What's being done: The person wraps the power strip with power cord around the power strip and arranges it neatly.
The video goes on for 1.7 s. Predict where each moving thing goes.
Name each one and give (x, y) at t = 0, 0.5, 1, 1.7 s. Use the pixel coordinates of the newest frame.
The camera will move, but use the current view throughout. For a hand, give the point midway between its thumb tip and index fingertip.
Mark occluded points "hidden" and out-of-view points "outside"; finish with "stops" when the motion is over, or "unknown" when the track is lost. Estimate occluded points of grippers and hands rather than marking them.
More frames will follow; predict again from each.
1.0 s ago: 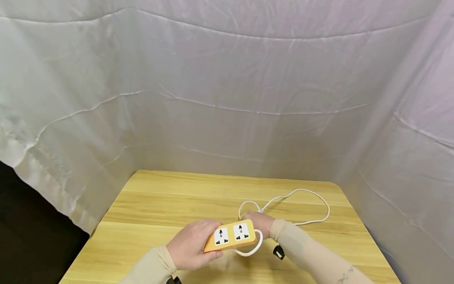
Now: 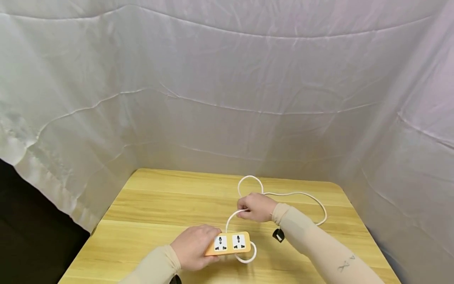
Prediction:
orange power strip with white cord: (225, 244) (220, 227) (213, 206) hidden
left hand: (221, 246) (217, 232) (212, 211) unknown

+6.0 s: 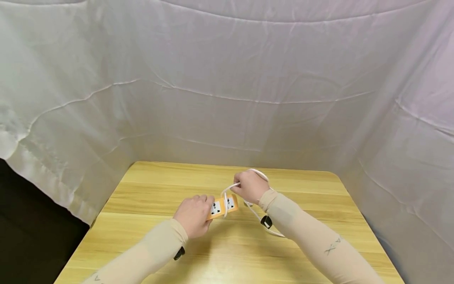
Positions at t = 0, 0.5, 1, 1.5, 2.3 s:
orange power strip with white cord: (219, 207) (215, 196) (214, 193) (209, 179) (202, 174)
left hand: (212, 211) (209, 201) (209, 196) (203, 186) (197, 182)
right hand: (236, 188) (233, 187) (230, 189) (226, 176) (245, 192)

